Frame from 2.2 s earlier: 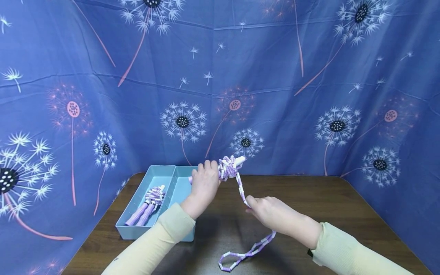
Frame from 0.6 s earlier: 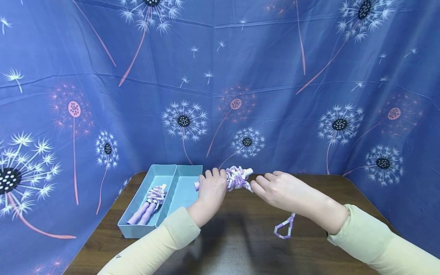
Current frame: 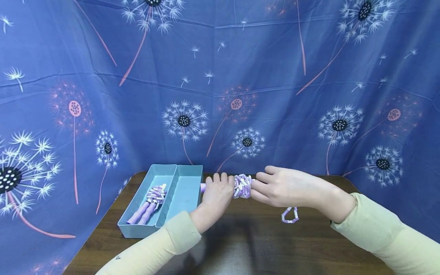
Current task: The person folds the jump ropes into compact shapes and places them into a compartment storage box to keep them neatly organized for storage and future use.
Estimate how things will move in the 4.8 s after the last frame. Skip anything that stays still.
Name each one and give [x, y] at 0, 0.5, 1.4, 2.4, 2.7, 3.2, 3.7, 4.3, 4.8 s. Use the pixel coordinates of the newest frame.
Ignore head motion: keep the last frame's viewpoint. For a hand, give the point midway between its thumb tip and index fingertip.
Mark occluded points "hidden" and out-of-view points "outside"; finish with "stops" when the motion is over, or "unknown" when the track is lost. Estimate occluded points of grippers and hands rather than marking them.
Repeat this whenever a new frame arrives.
purple and white beaded jump rope: [240, 186] [249, 198] [269, 218] [271, 230] [267, 222] [252, 190] [239, 174] [230, 171] [232, 179]
left hand: [231, 185] [239, 194] [258, 206] [265, 220] [261, 213] [251, 191] [238, 181] [227, 180] [226, 187]
right hand: [263, 190] [264, 176] [266, 177] [273, 181] [275, 188] [268, 191] [267, 199] [261, 213] [264, 214]

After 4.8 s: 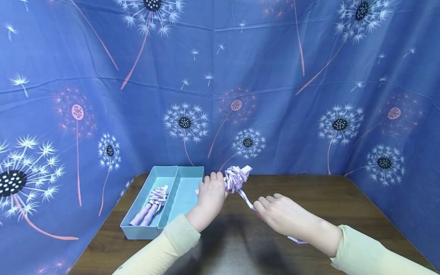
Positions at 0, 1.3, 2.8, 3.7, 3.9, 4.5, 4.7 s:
purple and white beaded jump rope: [232, 179] [253, 200] [263, 214] [259, 203] [256, 196] [248, 183] [246, 182]
left hand: [227, 188] [242, 197] [253, 206] [251, 202] [251, 198] [245, 190] [243, 191]
right hand: [264, 213] [274, 186] [279, 188] [285, 193] [284, 193] [271, 206] [268, 208]

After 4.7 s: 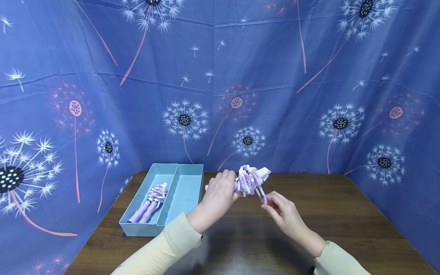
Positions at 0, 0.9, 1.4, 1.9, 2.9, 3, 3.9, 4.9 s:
purple and white beaded jump rope: [246, 180] [245, 179] [245, 178] [246, 179] [247, 180] [247, 180] [249, 176] [252, 172]
left hand: [242, 189] [238, 188] [239, 186] [241, 188] [242, 189] [242, 188] [244, 186] [247, 181]
right hand: [267, 207] [264, 195] [259, 193] [259, 192] [265, 191] [266, 191] [269, 185] [273, 183]

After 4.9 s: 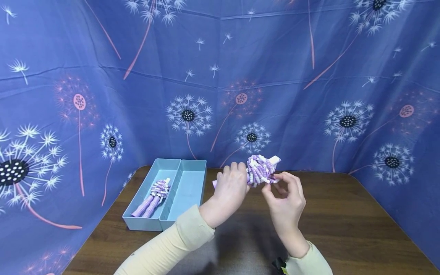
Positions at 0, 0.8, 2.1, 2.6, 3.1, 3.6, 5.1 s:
purple and white beaded jump rope: [256, 170] [254, 171] [251, 169] [253, 170] [252, 171] [250, 169] [247, 175]
left hand: [251, 179] [249, 181] [245, 177] [247, 178] [247, 180] [245, 177] [240, 177]
right hand: [278, 182] [276, 181] [271, 178] [271, 180] [274, 183] [268, 181] [270, 188]

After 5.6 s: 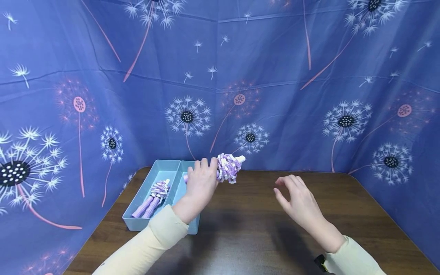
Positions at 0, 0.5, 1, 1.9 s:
purple and white beaded jump rope: [225, 168] [202, 168] [191, 174] [188, 186]
left hand: [219, 172] [199, 174] [187, 180] [187, 195]
right hand: [282, 188] [290, 194] [293, 202] [280, 221]

